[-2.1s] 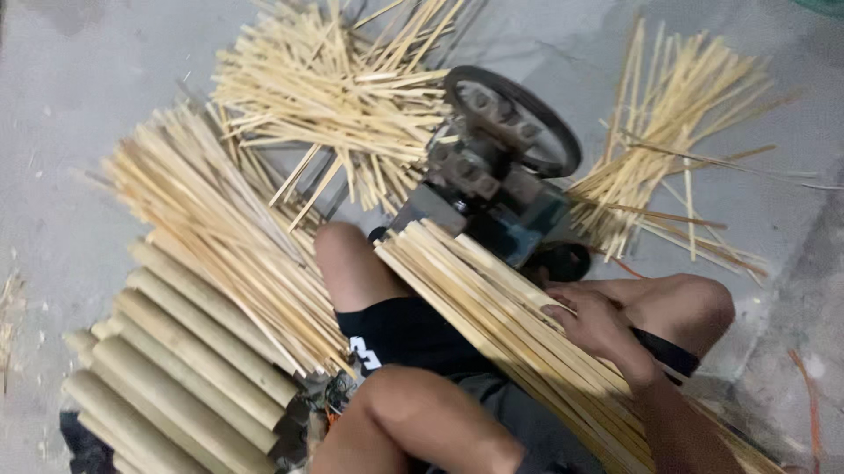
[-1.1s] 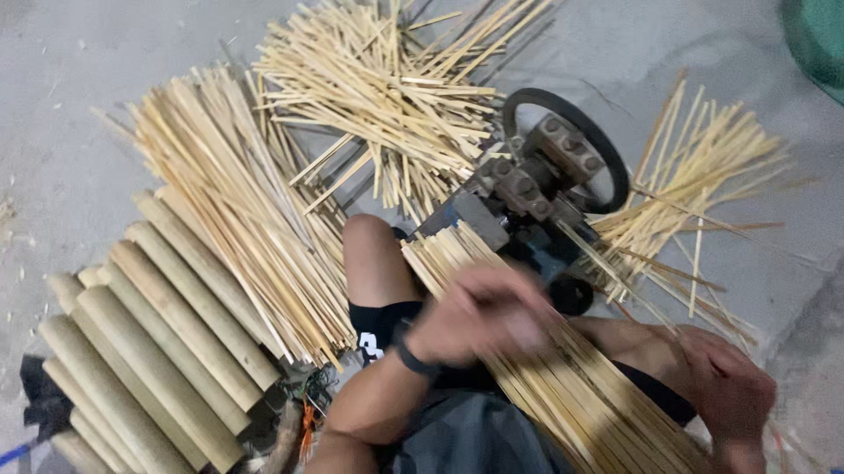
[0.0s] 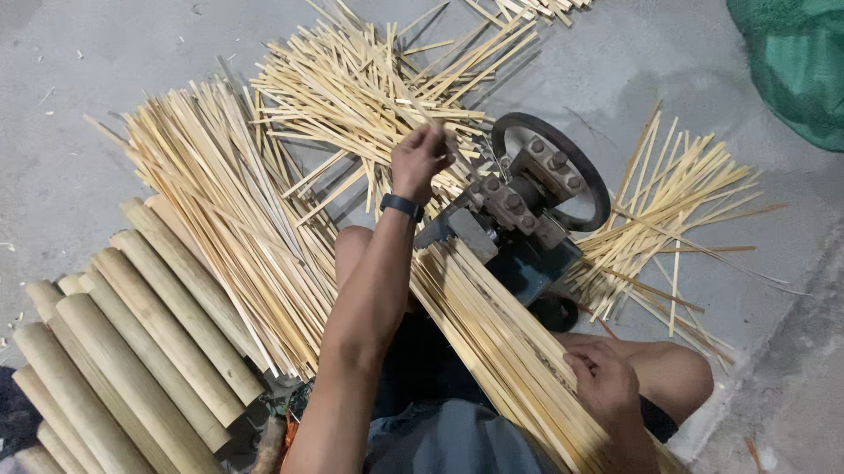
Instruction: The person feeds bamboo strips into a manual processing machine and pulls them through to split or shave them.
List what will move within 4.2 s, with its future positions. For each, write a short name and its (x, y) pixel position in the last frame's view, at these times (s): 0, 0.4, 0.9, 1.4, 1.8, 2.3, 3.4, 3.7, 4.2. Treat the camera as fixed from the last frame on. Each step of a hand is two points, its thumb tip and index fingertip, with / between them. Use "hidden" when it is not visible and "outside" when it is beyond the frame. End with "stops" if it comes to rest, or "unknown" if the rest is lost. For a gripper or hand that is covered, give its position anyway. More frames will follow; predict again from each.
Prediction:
thin bamboo strip: (561, 349) (635, 343) (602, 322) (416, 123) (410, 96) (249, 150) hidden hidden hidden
thin bamboo strip: hidden hidden hidden hidden hidden hidden (658, 349) (629, 327) (454, 140)
left hand: (435, 124)/(444, 128) (396, 129)/(413, 133) (410, 144)/(405, 143) (437, 137)/(448, 141) (421, 121)/(433, 122) (315, 201)/(321, 197) (447, 149)/(445, 142) (455, 142)/(455, 142) (461, 137)/(466, 157)
right hand: (572, 358)/(574, 353) (664, 378)/(666, 372) (605, 324)/(607, 318) (547, 357)/(559, 342) (560, 360)/(569, 352) (600, 376)/(601, 373) (648, 331)/(651, 333) (606, 313)/(609, 308) (592, 327)/(595, 317)

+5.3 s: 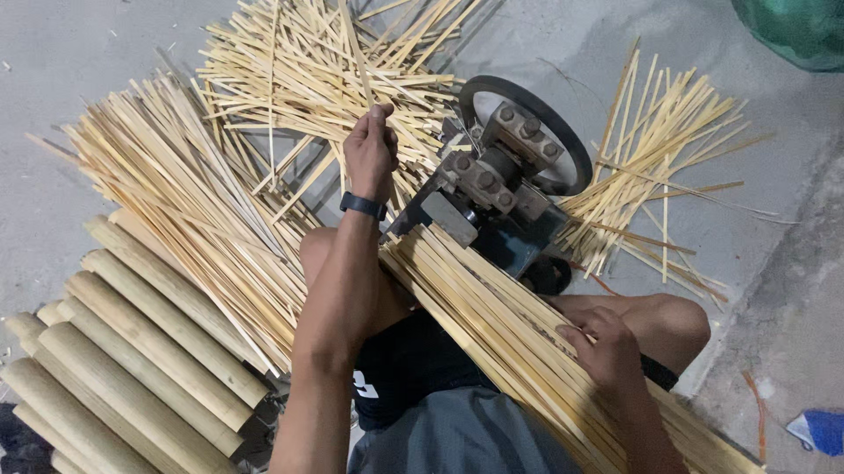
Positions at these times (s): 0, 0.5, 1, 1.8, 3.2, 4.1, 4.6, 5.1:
thin bamboo strip: (369, 99) (375, 99) (376, 101) (391, 105) (400, 98) (362, 84) (383, 106) (399, 94)
thin bamboo strip: hidden (622, 337) (621, 309) (675, 265) (552, 239) hidden hidden hidden
thin bamboo strip: hidden hidden hidden hidden hidden (619, 333) (623, 299) (446, 149)
left hand: (375, 109)/(394, 111) (389, 110)/(403, 117) (397, 111)/(406, 123) (409, 107)/(415, 122) (420, 109)/(431, 124) (363, 95)/(385, 99) (416, 112)/(419, 130) (420, 105)/(437, 109)
right hand: (565, 326)/(573, 321) (615, 340)/(617, 335) (626, 321)/(631, 317) (706, 285)/(706, 282) (570, 258)/(574, 243) (593, 317)/(597, 312) (585, 278)/(591, 264) (561, 306)/(566, 293)

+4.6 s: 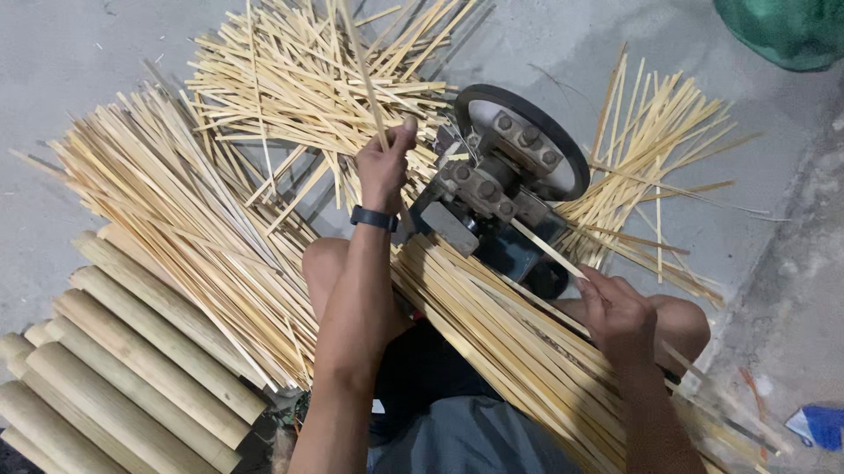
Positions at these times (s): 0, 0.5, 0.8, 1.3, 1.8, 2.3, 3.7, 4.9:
thin bamboo strip: (376, 116) (393, 104) hidden hidden hidden hidden hidden hidden
thin bamboo strip: (620, 305) (440, 158) (372, 89) hidden hidden hidden hidden hidden
thin bamboo strip: hidden hidden hidden (615, 335) (705, 211) (622, 306) hidden hidden
bunch of shaved bamboo strips: hidden hidden (365, 90) (362, 98) (364, 98) (367, 102) (330, 95) (329, 96)
left hand: (410, 122)/(412, 139) (414, 115)/(431, 118) (390, 102)/(411, 106) (371, 108)/(392, 110) (377, 107)/(396, 113) (389, 112)/(403, 122) (351, 93)/(368, 105) (358, 100)/(378, 100)
right hand: (582, 285)/(586, 271) (558, 313)/(562, 299) (563, 318)/(564, 310) (586, 319)/(583, 312) (605, 286)/(614, 266) (610, 309)/(611, 304) (664, 312)/(665, 309) (575, 329)/(575, 325)

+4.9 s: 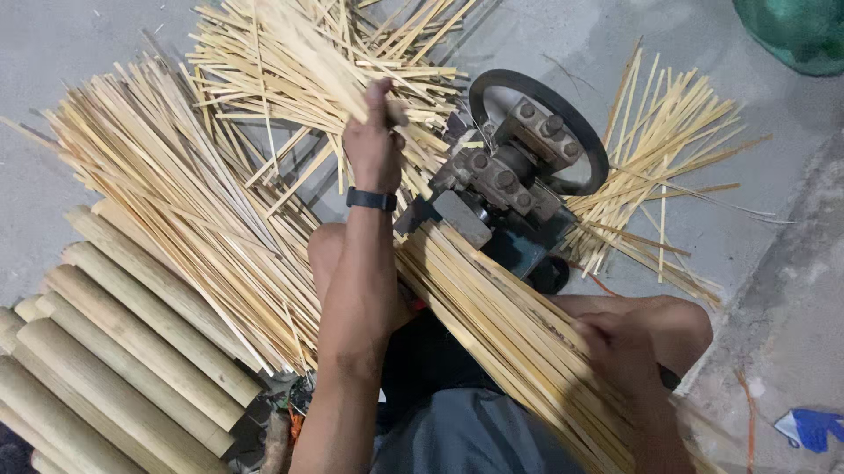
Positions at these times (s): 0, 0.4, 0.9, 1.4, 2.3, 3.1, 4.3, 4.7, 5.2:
bunch of shaved bamboo strips: (340, 82) (376, 81) (355, 79) (390, 102) (357, 59) (366, 65) (382, 65) (386, 71) (387, 77)
thin bamboo strip: hidden (643, 304) (609, 282) hidden hidden hidden hidden hidden hidden
thin bamboo strip: hidden (598, 337) (586, 315) stops
thin bamboo strip: hidden (612, 380) (618, 376) (618, 376) (618, 376) (659, 354) hidden hidden hidden
thin bamboo strip: hidden hidden hidden hidden hidden hidden hidden (661, 312) (540, 224)
left hand: (370, 87)/(390, 88) (368, 91)/(394, 104) (376, 86)/(397, 110) (430, 114)/(432, 134) (380, 83)/(397, 86) (393, 90)/(403, 99) (406, 93)/(421, 108) (424, 95)/(424, 118) (421, 96)/(432, 106)
right hand: (580, 328)/(580, 324) (667, 325)/(671, 322) (609, 284)/(610, 273) (624, 310)/(633, 304) (630, 330)/(648, 306) (642, 372)/(642, 338) (678, 326)/(677, 313) (562, 230)/(571, 229) (566, 240)/(565, 239)

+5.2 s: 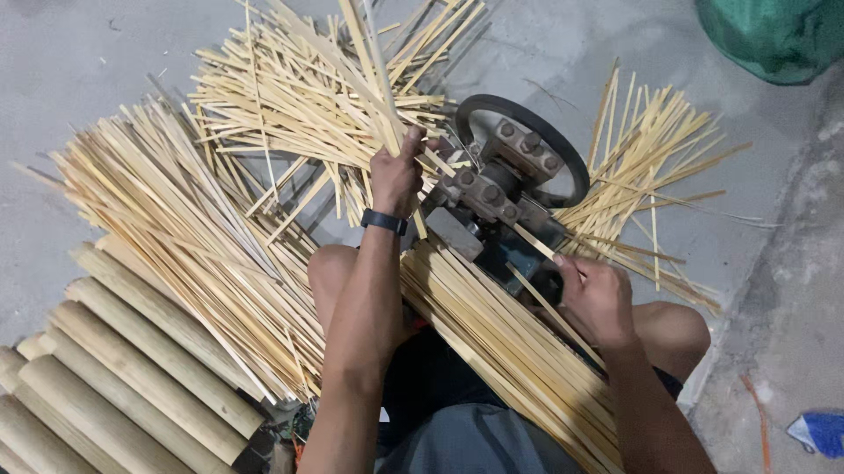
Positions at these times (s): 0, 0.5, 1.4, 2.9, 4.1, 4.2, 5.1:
bunch of shaved bamboo strips: (382, 112) (343, 99) (381, 115) (370, 114) (378, 117) (379, 117) (332, 102)
thin bamboo strip: (567, 327) (601, 320) hidden hidden hidden hidden hidden
thin bamboo strip: hidden hidden hidden hidden (638, 325) (591, 290) hidden
left hand: (415, 128)/(426, 136) (376, 113)/(394, 120) (415, 126)/(427, 135) (414, 128)/(416, 142) (421, 136)/(422, 143) (422, 138)/(422, 144) (360, 117)/(384, 126)
right hand: (560, 259)/(560, 257) (586, 319)/(584, 310) (560, 279)/(561, 275) (583, 282)/(587, 273) (583, 291)/(587, 280) (583, 288)/(587, 279) (653, 332)/(656, 326)

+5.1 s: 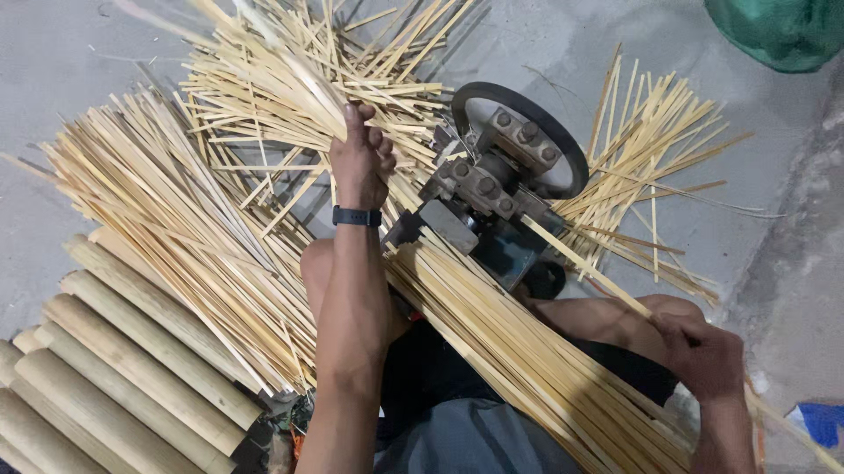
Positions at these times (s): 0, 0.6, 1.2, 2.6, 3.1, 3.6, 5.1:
bunch of shaved bamboo strips: (319, 92) (368, 106) (331, 94) (356, 112) (363, 112) (373, 112) (381, 105)
thin bamboo strip: (659, 320) (540, 247) hidden hidden hidden hidden hidden
thin bamboo strip: hidden hidden hidden (642, 344) (631, 317) (441, 167) hidden
left hand: (348, 108)/(373, 117) (403, 120)/(413, 136) (362, 107)/(384, 115) (399, 118)/(406, 130) (409, 124)/(413, 139) (404, 120)/(419, 133) (398, 114)/(420, 128)
right hand: (648, 322)/(651, 317) (576, 276)/(579, 268) (572, 324)/(574, 318) (619, 336)/(620, 328) (586, 285)/(591, 280) (559, 303)/(565, 297) (547, 323)/(552, 313)

